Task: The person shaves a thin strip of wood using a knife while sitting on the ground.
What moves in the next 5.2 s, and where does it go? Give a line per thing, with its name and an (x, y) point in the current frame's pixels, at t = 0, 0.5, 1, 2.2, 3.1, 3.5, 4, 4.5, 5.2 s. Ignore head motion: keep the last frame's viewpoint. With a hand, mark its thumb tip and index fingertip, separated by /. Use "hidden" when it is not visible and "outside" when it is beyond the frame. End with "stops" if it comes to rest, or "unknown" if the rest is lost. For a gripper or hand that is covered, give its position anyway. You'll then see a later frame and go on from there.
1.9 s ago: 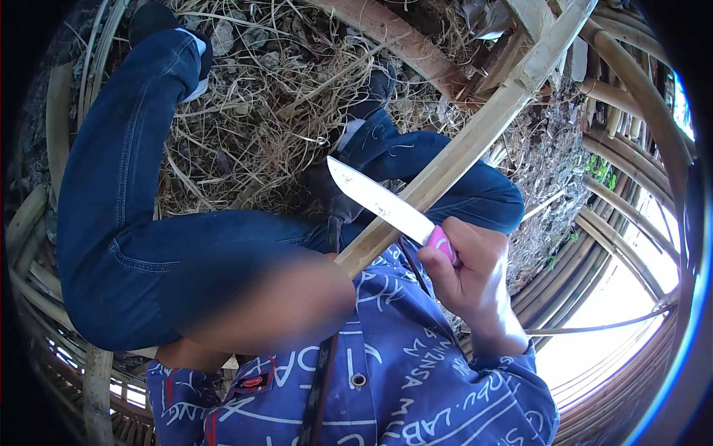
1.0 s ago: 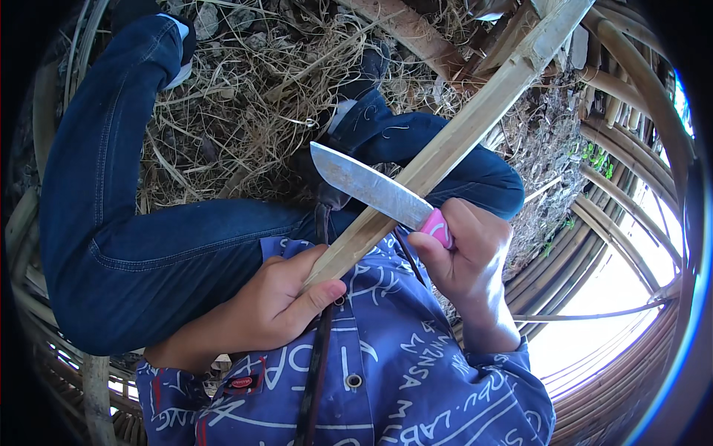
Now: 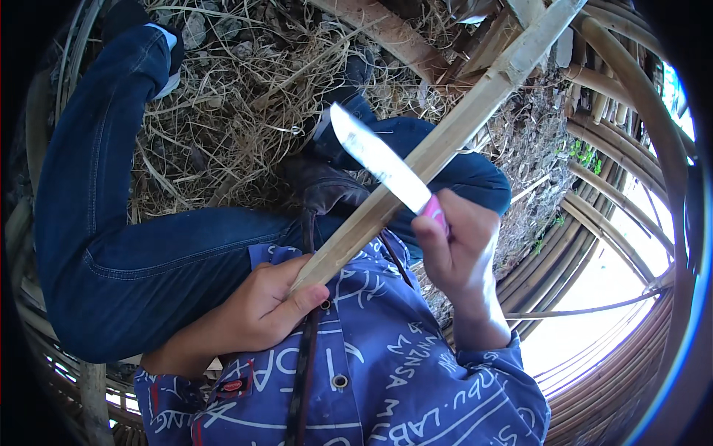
knife with pink handle: (398, 176) (493, 95) (536, 85) (512, 95) (368, 198) (375, 193) (366, 192) (389, 156) (434, 111)
long thin bamboo strip: (443, 143) (442, 141) (448, 123) (445, 125) (438, 128) (440, 136) (429, 144) (423, 144) (420, 148)
left hand: (326, 286)/(334, 274) (325, 285)/(335, 270) (319, 282)/(326, 279) (319, 276)/(334, 265) (315, 279)/(321, 282) (322, 282)/(329, 267) (320, 284)/(329, 261) (319, 281)/(325, 259) (318, 282)/(324, 264)
right hand: (396, 218)/(441, 228) (486, 128)/(488, 156) (528, 110)/(514, 133) (503, 127)/(490, 157) (369, 234)/(418, 235) (376, 227)/(423, 236) (373, 226)/(425, 235) (388, 195)/(434, 206) (424, 149)/(461, 174)

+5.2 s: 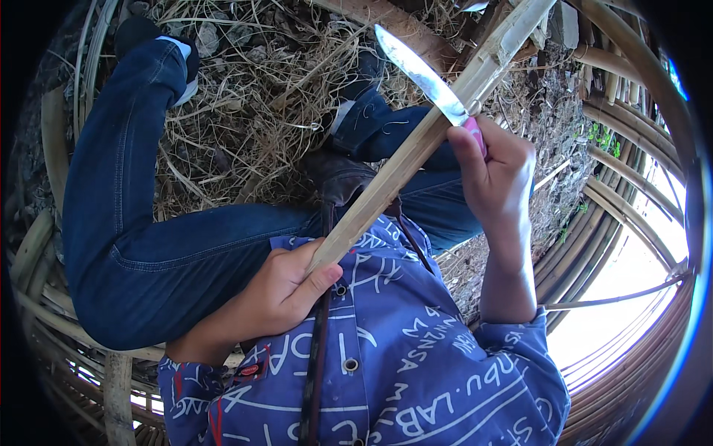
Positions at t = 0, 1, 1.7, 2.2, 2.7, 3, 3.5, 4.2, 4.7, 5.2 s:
knife with pink handle: (440, 96) (454, 67) (460, 58) (460, 57) (466, 75) (470, 82) (474, 84) (483, 90) (471, 88) (482, 113)
long thin bamboo strip: (431, 133) (431, 125) (433, 121) (433, 119) (435, 116) (435, 116) (443, 115) (437, 110) (435, 112) (448, 118)
left hand: (340, 267)/(346, 250) (339, 265)/(345, 249) (337, 263)/(343, 248) (335, 259)/(342, 246) (330, 259)/(340, 249) (329, 257)/(340, 247) (332, 259)/(344, 251) (330, 252)/(321, 274) (330, 252)/(321, 272) (329, 258)/(338, 261)
right hand: (433, 131)/(473, 155) (453, 99)/(480, 122) (460, 91)/(478, 110) (462, 90)/(479, 103) (468, 104)/(498, 124) (469, 110)/(501, 133) (471, 109)/(495, 130) (499, 108)/(474, 153) (472, 113)/(504, 141) (484, 138)/(516, 165)

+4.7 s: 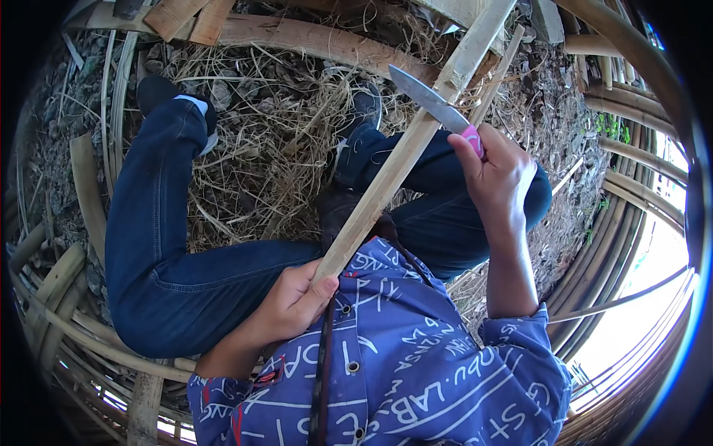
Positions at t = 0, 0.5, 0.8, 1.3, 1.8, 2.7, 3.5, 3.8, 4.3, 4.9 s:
knife with pink handle: (442, 111) (460, 132) (560, 128) (426, 115) (499, 99) (584, 71) (523, 74) (514, 89) (488, 45) (395, 106)
long thin bamboo strip: (414, 140) (429, 143) (391, 134) (385, 125) (381, 120) (397, 117) (392, 102) (395, 85) (381, 89) (402, 84)
left hand: (335, 272)/(330, 290) (337, 278)/(347, 282) (322, 277)/(329, 289) (318, 267)/(318, 286) (313, 269)/(313, 286) (315, 267)/(314, 285) (313, 261)/(315, 280) (311, 248)/(304, 278) (305, 224)/(307, 261) (314, 230)/(318, 259)
right hand: (445, 135)/(484, 154) (463, 155)/(501, 174) (539, 146)/(542, 164) (435, 139)/(470, 153) (486, 122)/(491, 128) (525, 57)/(519, 68) (541, 109)/(529, 132) (537, 133)/(523, 141) (512, 83)/(501, 98) (433, 133)/(438, 131)

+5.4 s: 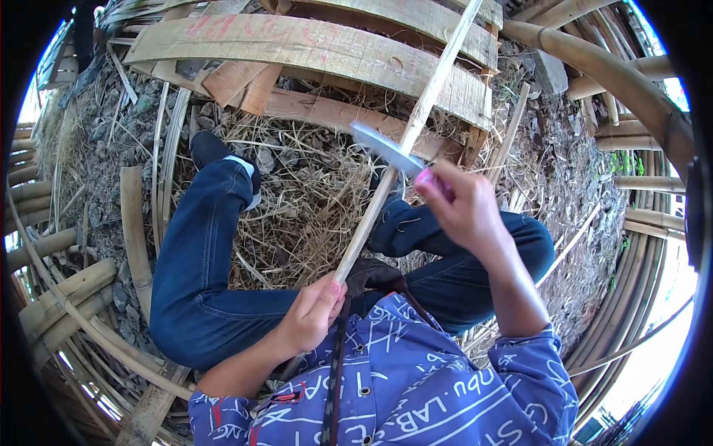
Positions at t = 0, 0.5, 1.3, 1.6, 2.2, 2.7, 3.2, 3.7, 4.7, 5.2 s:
knife with pink handle: (400, 159) (421, 114) (388, 112) (379, 111) (391, 133) (362, 152) (370, 176) (385, 197) (346, 248) (360, 191)
long thin bamboo strip: (408, 142) (407, 131) (383, 119) (385, 113) (393, 100) (391, 101) (378, 138) (349, 194) (357, 197) (386, 117)
left hand: (338, 275)/(340, 299) (337, 275)/(344, 299) (329, 263)/(337, 290) (330, 265)/(339, 291) (329, 261)/(336, 288) (326, 258)/(333, 285) (338, 267)/(339, 290) (341, 297)/(326, 313) (322, 268)/(342, 309) (332, 265)/(332, 299)
right hand: (421, 186)/(431, 183) (430, 142)/(440, 139) (401, 132)/(419, 143) (394, 130)/(417, 139) (406, 135)/(411, 177) (384, 162)/(394, 203) (383, 189)/(401, 217) (392, 232)/(402, 249) (349, 271)/(390, 269) (368, 208)/(393, 213)

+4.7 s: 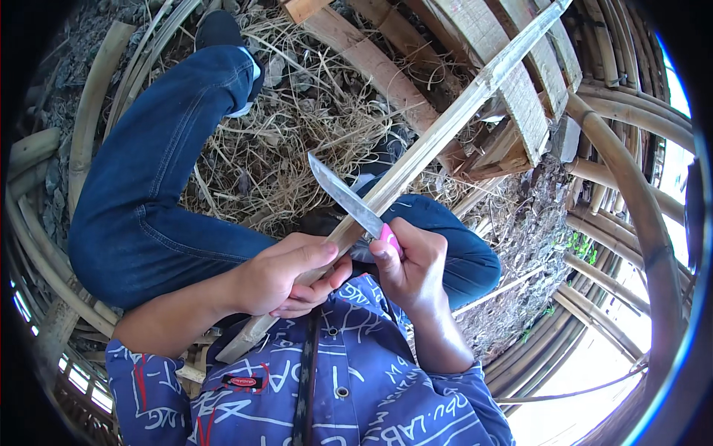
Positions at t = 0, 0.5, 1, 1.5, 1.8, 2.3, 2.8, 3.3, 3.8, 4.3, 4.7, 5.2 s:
knife with pink handle: (358, 211) (396, 155) (359, 158) (363, 174) (379, 173) (372, 184) (403, 150) (459, 87) (387, 170) (463, 86) (392, 147) (563, 91)
long thin bamboo strip: (412, 163) (464, 100) (468, 77) (465, 94) (461, 118) (452, 126) (450, 124) (449, 118) (444, 134) (452, 118) (449, 127) (459, 141)
left hand: (336, 228)/(334, 284) (331, 224)/(314, 264) (331, 212)/(320, 248) (333, 226)/(324, 258) (353, 237)/(338, 265) (357, 244)/(344, 268) (355, 248)/(344, 267) (354, 248)/(344, 267) (351, 245)/(347, 259) (348, 246)/(343, 262) (350, 245)/(347, 256) (353, 253)/(348, 267)
right hand: (357, 241)/(394, 252) (401, 178)/(414, 193) (382, 185)/(397, 201) (381, 203)/(400, 215) (389, 204)/(407, 216) (386, 212)/(416, 220) (419, 172)/(443, 189) (472, 116)/(475, 148) (403, 189)/(438, 208) (473, 112)/(482, 145) (408, 168)/(441, 191) (548, 100)/(549, 121)

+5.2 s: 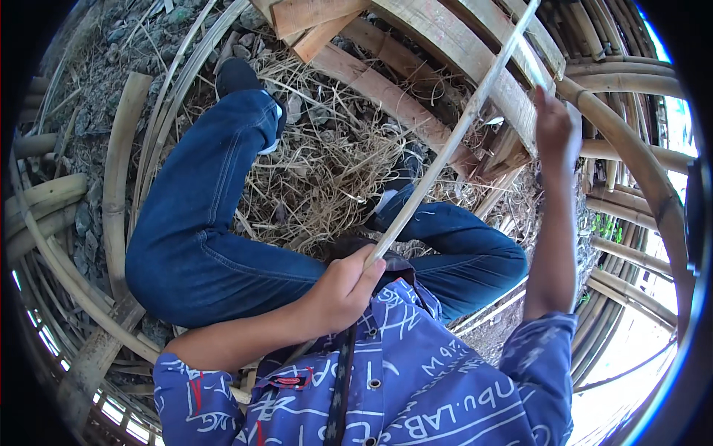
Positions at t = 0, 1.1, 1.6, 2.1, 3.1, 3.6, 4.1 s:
knife with pink handle: (537, 76) (435, 122) (471, 104) (408, 160) (385, 210) (347, 244) (359, 257)
long thin bamboo strip: (453, 143) (419, 152) (417, 141) (396, 140) (379, 181) (365, 209) (391, 210)
left hand: (383, 251)/(381, 266) (351, 263)/(346, 281) (340, 264)/(332, 284) (308, 283)/(300, 292) (332, 238)/(338, 228) (322, 297)/(321, 295) (331, 283)/(327, 291)
right hand: (525, 88)/(532, 105) (441, 145)/(467, 161) (462, 133)/(476, 155) (427, 180)/(440, 197) (403, 228)/(414, 236) (370, 264)/(391, 264) (387, 263)/(413, 262)

